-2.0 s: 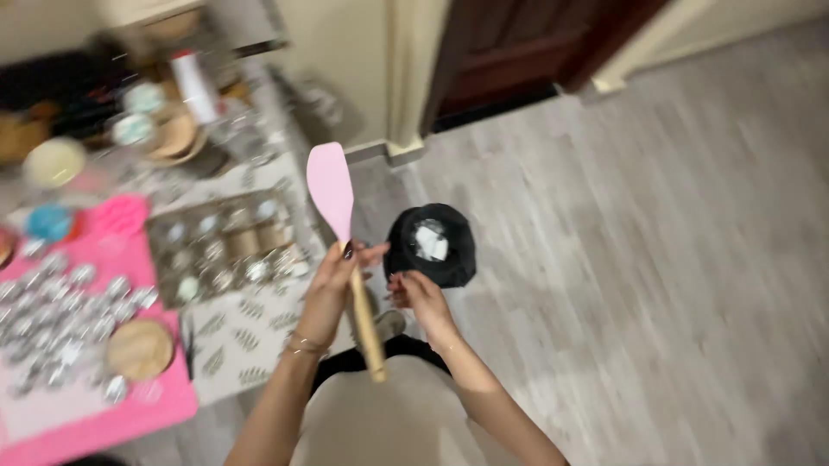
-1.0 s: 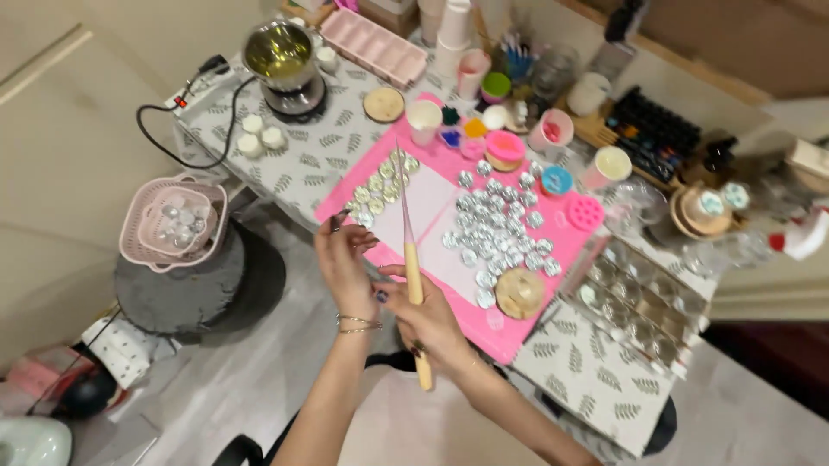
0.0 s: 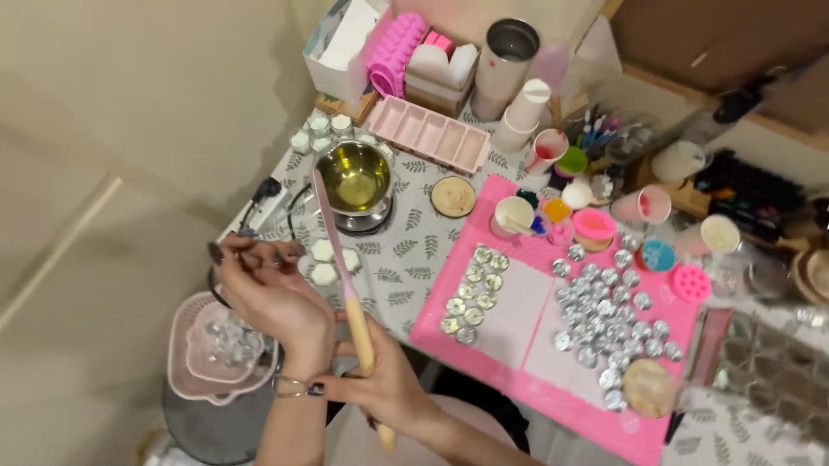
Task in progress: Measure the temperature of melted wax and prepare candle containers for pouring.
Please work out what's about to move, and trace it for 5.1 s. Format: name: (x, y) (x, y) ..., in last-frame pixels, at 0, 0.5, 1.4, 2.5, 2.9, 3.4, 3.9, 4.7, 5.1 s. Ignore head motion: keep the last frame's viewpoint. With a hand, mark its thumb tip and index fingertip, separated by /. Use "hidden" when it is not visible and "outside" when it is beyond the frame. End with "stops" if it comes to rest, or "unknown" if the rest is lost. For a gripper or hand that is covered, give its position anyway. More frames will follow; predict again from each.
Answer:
pink spatula with wooden handle: (351, 300) (487, 260) (495, 307) (669, 200) (651, 46) (638, 77) (638, 77) (638, 77) hidden
white digital probe thermometer: hidden hidden hidden hidden outside outside outside (803, 97) (772, 186)
steel wax melting pot: (352, 179) (352, 179) (343, 178) (376, 167) stops
left hand: (223, 255)/(245, 249) (278, 232)/(267, 217) (310, 239)/(300, 233) (436, 258)/(424, 224) (440, 281)/(421, 252) (430, 271)/(412, 249) (457, 269)/(447, 244) (473, 282)/(472, 262) (406, 307)/(391, 296)
right hand: (321, 384)/(335, 311) (489, 296)/(489, 294) (491, 331)/(492, 331) (611, 239)/(618, 219) (608, 77)/(613, 65) (712, 27)/(716, 33) outside unknown

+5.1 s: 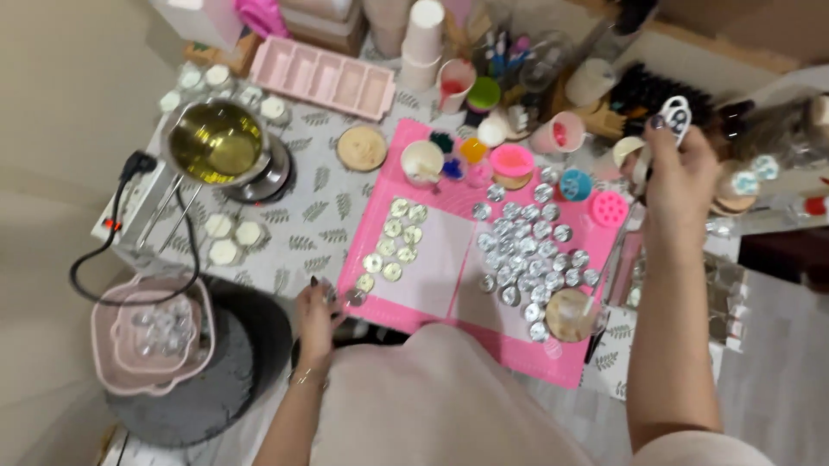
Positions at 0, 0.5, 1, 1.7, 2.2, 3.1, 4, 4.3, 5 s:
white digital probe thermometer: (668, 129) (573, 158) (391, 293) (387, 311) (401, 310) (397, 309) (421, 336) (370, 337) (351, 411)
silver tealight cup: (356, 298) (356, 298) (356, 298) (392, 291) (385, 287) stops
left hand: (324, 286)/(308, 276) (322, 284)/(318, 273) (335, 300)/(329, 278) (319, 323)/(322, 297) (331, 309)/(337, 286) (342, 273)/(347, 261) (335, 313)/(338, 284) (331, 377)/(337, 344) (331, 438)/(336, 421)
right hand: (650, 123)/(645, 131) (555, 160)/(556, 160) (373, 295)/(385, 290) (381, 309)/(392, 295) (386, 303)/(402, 293) (384, 307)/(401, 297) (415, 329)/(417, 325) (369, 330)/(371, 323) (392, 405)/(382, 397)

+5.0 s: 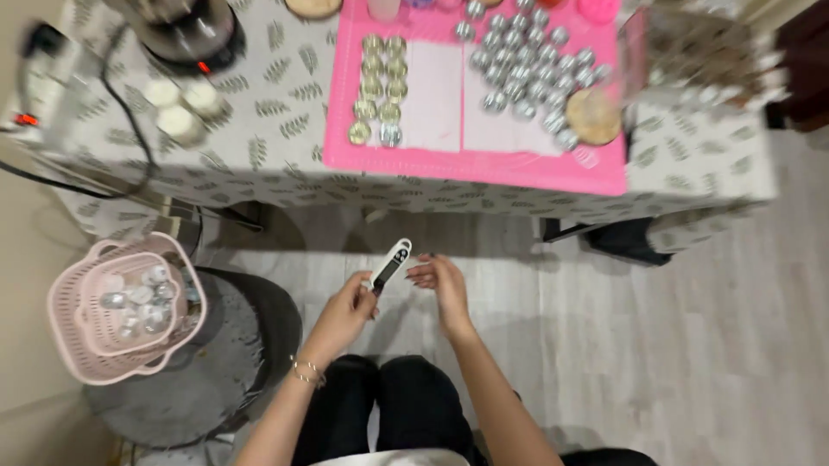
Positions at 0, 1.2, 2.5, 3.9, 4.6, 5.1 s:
white digital probe thermometer: (390, 265) (374, 253) outside outside outside outside
roll of white tape: hidden (406, 262) outside outside outside outside
left hand: (374, 295)/(376, 282) (363, 271)/(361, 262) outside outside outside outside
right hand: (433, 259)/(420, 257) (405, 271)/(411, 263) outside outside outside outside

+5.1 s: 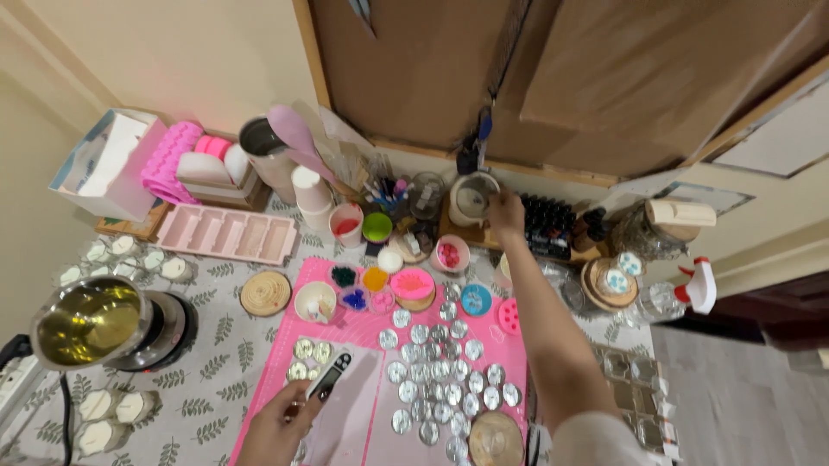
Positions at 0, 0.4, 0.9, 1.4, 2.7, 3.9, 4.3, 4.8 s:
white digital probe thermometer: (329, 378) (340, 323) (313, 330) (280, 350) (294, 326) (331, 272) (379, 223) (347, 274)
roll of white tape: (474, 198) (441, 201) outside (423, 19) outside (520, 19) stops
left hand: (319, 400)/(317, 388) (336, 352)/(335, 340) (309, 356)/(310, 342) (274, 382)/(277, 372) (284, 354)/(286, 340) (326, 304)/(333, 290) (321, 324)/(326, 302) (198, 373)/(212, 361)
right hand: (494, 193)/(490, 191) (470, 196)/(470, 185) (454, 23)/(469, 1) (415, 114)/(432, 95) (352, 13)/outside (351, 230)/(345, 230) (390, 206)/(379, 202) (361, 264)/(352, 260)

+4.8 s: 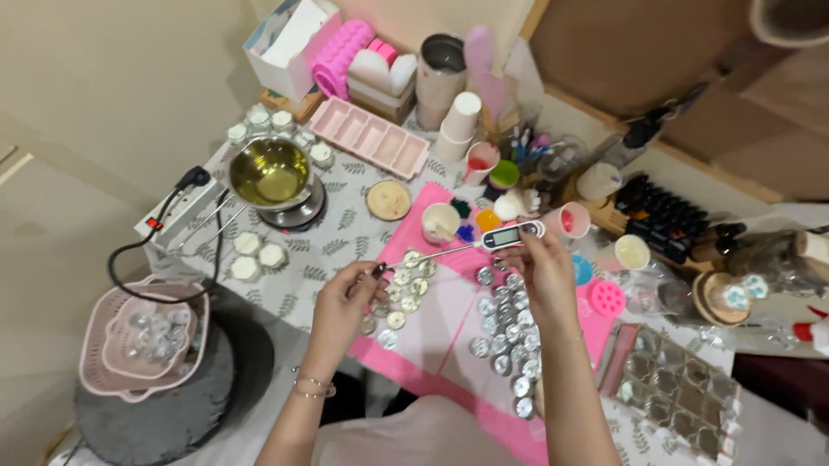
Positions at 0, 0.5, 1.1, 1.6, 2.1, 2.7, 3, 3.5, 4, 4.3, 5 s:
white digital probe thermometer: (510, 236) (439, 222) (427, 254) (376, 256) (326, 259) (322, 260) (320, 261) (317, 262) (315, 261) (351, 257) (393, 210)
steel wax melting pot: (269, 172) (269, 172) (268, 163) (269, 161) (274, 158) (267, 156) (265, 156) (259, 154) (252, 155) stops
left hand: (374, 279)/(382, 273) (200, 213)/(212, 237) (241, 224)/(250, 241) (244, 218)/(245, 240) (245, 217)/(248, 234) (239, 215)/(241, 233) (241, 216)/(242, 233) (239, 215)/(244, 231) (238, 216)/(241, 234) (236, 227)/(240, 245) (143, 237)/(172, 235)
right hand: (528, 231)/(518, 224) (454, 224)/(449, 223) (445, 242)/(439, 242) (372, 239)/(369, 239) (319, 248)/(326, 230) (313, 249)/(321, 230) (310, 249)/(318, 231) (309, 248)/(315, 230) (307, 249)/(318, 230) (358, 242)/(349, 245) (410, 200)/(402, 214)

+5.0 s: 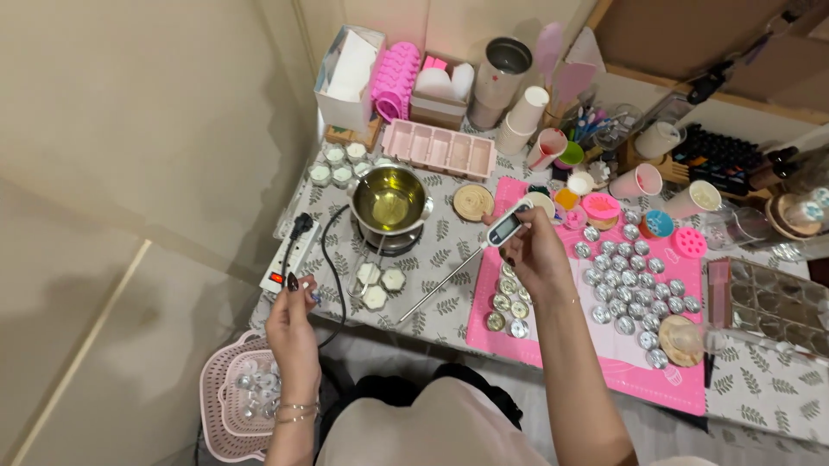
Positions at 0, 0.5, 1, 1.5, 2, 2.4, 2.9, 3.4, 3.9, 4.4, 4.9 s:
white digital probe thermometer: (508, 225) (516, 210) (495, 173) (470, 170) stops
left hand: (296, 287)/(313, 281) (293, 289)/(308, 303) (256, 288)/(281, 297) (270, 288)/(284, 288) (269, 291)/(282, 291) (271, 291)/(284, 290) (285, 291)/(294, 281) (294, 290)/(306, 279) (297, 290)/(308, 280) (294, 294)/(301, 284) (294, 295)/(302, 285)
right hand: (522, 214)/(518, 228) (533, 207)/(525, 207) (515, 168)/(508, 169) (483, 163)/(480, 159) stops

